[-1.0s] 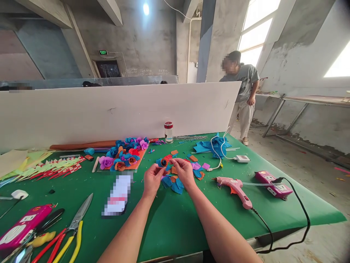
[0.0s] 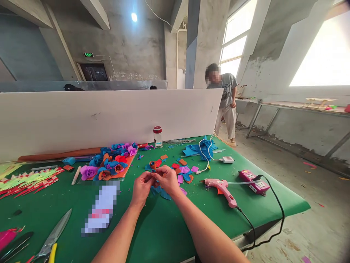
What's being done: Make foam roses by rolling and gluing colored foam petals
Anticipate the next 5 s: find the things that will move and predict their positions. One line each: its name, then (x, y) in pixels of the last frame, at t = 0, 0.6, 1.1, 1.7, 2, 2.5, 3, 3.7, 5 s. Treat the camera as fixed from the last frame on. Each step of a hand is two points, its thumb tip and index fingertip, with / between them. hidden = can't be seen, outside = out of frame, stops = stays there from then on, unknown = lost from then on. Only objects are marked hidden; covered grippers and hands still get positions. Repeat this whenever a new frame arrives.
blue and orange foam rose: (152, 171) (149, 166) (148, 166) (148, 174) (151, 177) (154, 182) (155, 183) (166, 187) (166, 189)
pink hot glue gun: (221, 188) (221, 188) (221, 188) (221, 188) (221, 188) (221, 188) (221, 188) (226, 182) (188, 207)
blue foam petal: hidden hidden hidden hidden hidden (169, 188) (168, 188) (168, 202) (168, 202)
left hand: (158, 175)/(155, 180) (156, 174)/(152, 176) (152, 173)/(150, 172) (150, 178)/(151, 175) (152, 178)/(152, 177) (164, 184)/(161, 187) (168, 191)/(165, 189) (169, 201)/(165, 199) (167, 202)/(163, 199)
right hand: (153, 173)/(154, 175) (152, 173)/(153, 169) (181, 161)/(178, 162) (179, 185)/(179, 186) (173, 184)/(171, 185) (166, 185)/(167, 181) (175, 192)/(177, 191) (226, 189)/(232, 193) (191, 219)/(185, 204)

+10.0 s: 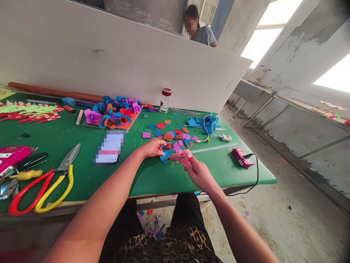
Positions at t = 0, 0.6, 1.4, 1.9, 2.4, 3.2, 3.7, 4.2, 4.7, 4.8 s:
blue and orange foam rose: (167, 147) (166, 146) (159, 136) (155, 128) (154, 125) (164, 129) stops
pink hot glue gun: (184, 158) (198, 155) (204, 151) (207, 155) stops
blue foam petal: (165, 156) (165, 156) (165, 156) (166, 140) (167, 128) (166, 129) (167, 128) (168, 129) (169, 123) (168, 123)
left hand: (166, 156)/(166, 152) (166, 156)/(166, 152) (168, 150)/(169, 144) (164, 141)/(162, 135) (156, 128)/(153, 130) (162, 133)/(159, 133) (165, 136)/(162, 135) (167, 137)/(163, 136) (163, 134)/(161, 135) (162, 134)/(161, 135)
right hand: (185, 165)/(183, 162) (200, 160)/(197, 161) (199, 148)/(199, 151) (170, 138)/(171, 141) (171, 128)/(169, 131) (171, 129)/(171, 133) (170, 129)/(170, 133) (171, 127)/(171, 133) (174, 123)/(170, 128) (173, 124)/(168, 128)

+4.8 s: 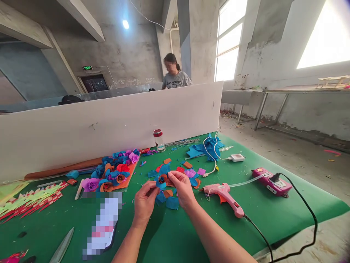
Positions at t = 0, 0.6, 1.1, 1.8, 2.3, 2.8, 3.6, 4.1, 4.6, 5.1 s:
blue and orange foam rose: (162, 180) (159, 176) (162, 174) (163, 176) (163, 175) (163, 175) (163, 173) (162, 174) (162, 174) (165, 170)
right hand: (168, 172)/(166, 177) (167, 173)/(164, 177) (169, 173)/(166, 176) (168, 174)/(165, 178) (170, 174)/(167, 179) (168, 175)/(165, 179) (169, 177)/(167, 178) (167, 181)/(169, 188) (166, 182)/(167, 187) (163, 181)/(164, 179)

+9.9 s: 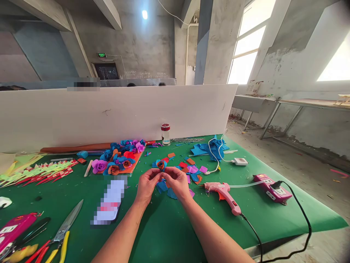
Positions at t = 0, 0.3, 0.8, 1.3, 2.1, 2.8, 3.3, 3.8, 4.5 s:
blue and orange foam rose: (161, 166) (161, 168) (160, 171) (160, 174) (163, 172) (165, 169) (161, 168) (157, 166) (165, 172)
left hand: (165, 174)/(163, 173) (157, 170)/(158, 169) (156, 170)/(156, 172) (154, 170)/(156, 173) (156, 170)/(156, 177) (160, 175)/(160, 179) (167, 175)/(166, 176) (161, 172)/(161, 169) (167, 176)/(165, 180)
right hand: (163, 174)/(163, 171) (167, 172)/(167, 169) (167, 174)/(165, 171) (167, 174)/(165, 172) (169, 173)/(168, 171) (168, 173)/(169, 170) (167, 173)/(168, 175) (163, 175)/(160, 177) (173, 170)/(171, 163)

